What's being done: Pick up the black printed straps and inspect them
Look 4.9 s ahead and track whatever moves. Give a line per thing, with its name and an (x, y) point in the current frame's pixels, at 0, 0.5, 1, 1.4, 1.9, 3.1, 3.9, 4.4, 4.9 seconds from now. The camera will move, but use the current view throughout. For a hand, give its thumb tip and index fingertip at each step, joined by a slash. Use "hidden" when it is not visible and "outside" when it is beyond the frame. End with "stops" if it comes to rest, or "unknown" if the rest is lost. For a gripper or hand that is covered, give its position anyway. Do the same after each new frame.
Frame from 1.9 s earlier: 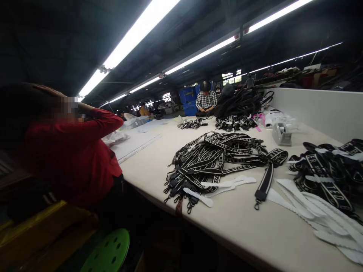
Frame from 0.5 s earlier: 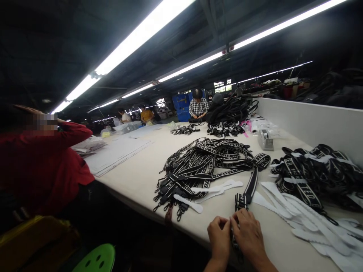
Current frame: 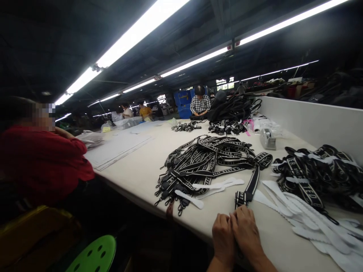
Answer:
black printed strap with white band: (239, 215) (238, 222) (238, 221) (231, 225) (228, 223) (227, 221) (232, 224) (256, 237) (327, 155)
left hand: (227, 219)/(234, 224) (229, 219)/(231, 222) (231, 222)/(236, 229) (226, 217)/(224, 222) (226, 224)/(225, 231) (221, 214)/(216, 220) (224, 213)/(223, 220) unknown
right hand: (234, 214)/(232, 221) (237, 215)/(236, 220) (237, 218)/(238, 225) (230, 213)/(230, 219) (228, 216)/(229, 224) (230, 212)/(230, 216) (231, 222)/(225, 221) (257, 233)/(250, 234) (324, 154)/(327, 150)

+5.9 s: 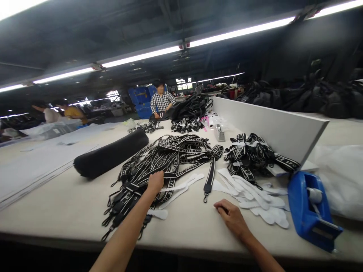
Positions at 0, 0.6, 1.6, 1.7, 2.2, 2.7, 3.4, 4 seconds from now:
black printed strap with clips: (166, 175) (180, 149) (224, 194) (236, 211) (193, 256) (181, 225) (172, 238) (153, 261)
left hand: (166, 175)/(166, 173) (181, 146)/(182, 143) unknown
right hand: (219, 208)/(214, 209) (216, 204)/(218, 189) (195, 160)/(190, 146) (196, 181)/(190, 162) unknown

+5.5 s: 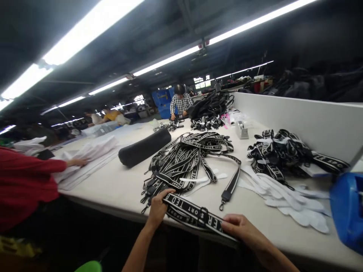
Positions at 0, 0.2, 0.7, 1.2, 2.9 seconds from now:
black printed strap with clips: (196, 215) (192, 222) (228, 252) (216, 229) (215, 228)
left hand: (169, 201)/(171, 189) (166, 200)/(170, 193) outside/(225, 242) (210, 229)/(217, 224) (220, 230)/(218, 222)
right hand: (221, 223)/(222, 233) (226, 242)/(223, 255) unknown

